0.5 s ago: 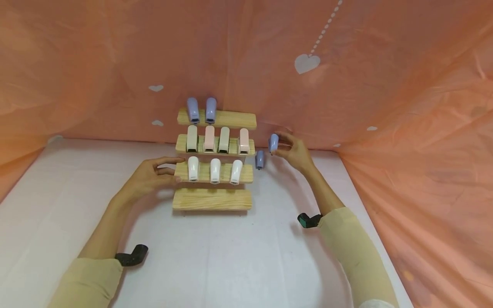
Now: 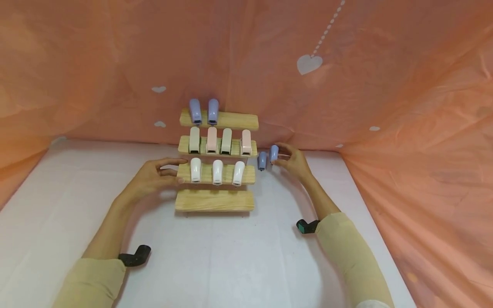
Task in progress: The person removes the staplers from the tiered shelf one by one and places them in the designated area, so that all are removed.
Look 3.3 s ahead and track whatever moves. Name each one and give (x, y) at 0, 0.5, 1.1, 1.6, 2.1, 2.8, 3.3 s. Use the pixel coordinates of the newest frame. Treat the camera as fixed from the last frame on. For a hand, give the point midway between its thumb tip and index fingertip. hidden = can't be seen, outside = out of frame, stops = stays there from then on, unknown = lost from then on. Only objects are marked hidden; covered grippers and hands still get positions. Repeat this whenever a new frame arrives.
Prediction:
right hand: (270, 153) (267, 160) (267, 160) (272, 152) (269, 140) (256, 123) (236, 114)

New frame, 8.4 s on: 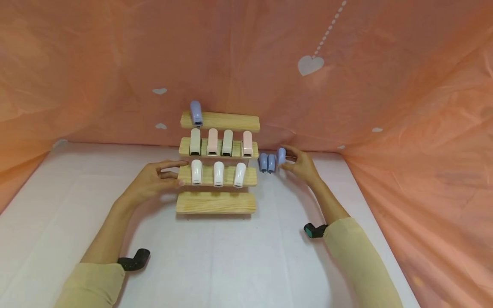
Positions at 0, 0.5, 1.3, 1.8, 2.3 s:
right hand: (278, 157) (275, 161) (278, 157) (276, 140) (262, 127)

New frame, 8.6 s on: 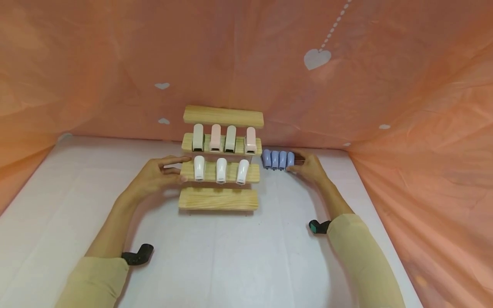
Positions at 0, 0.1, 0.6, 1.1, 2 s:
right hand: (285, 159) (285, 160) (287, 154) (281, 145) (255, 143)

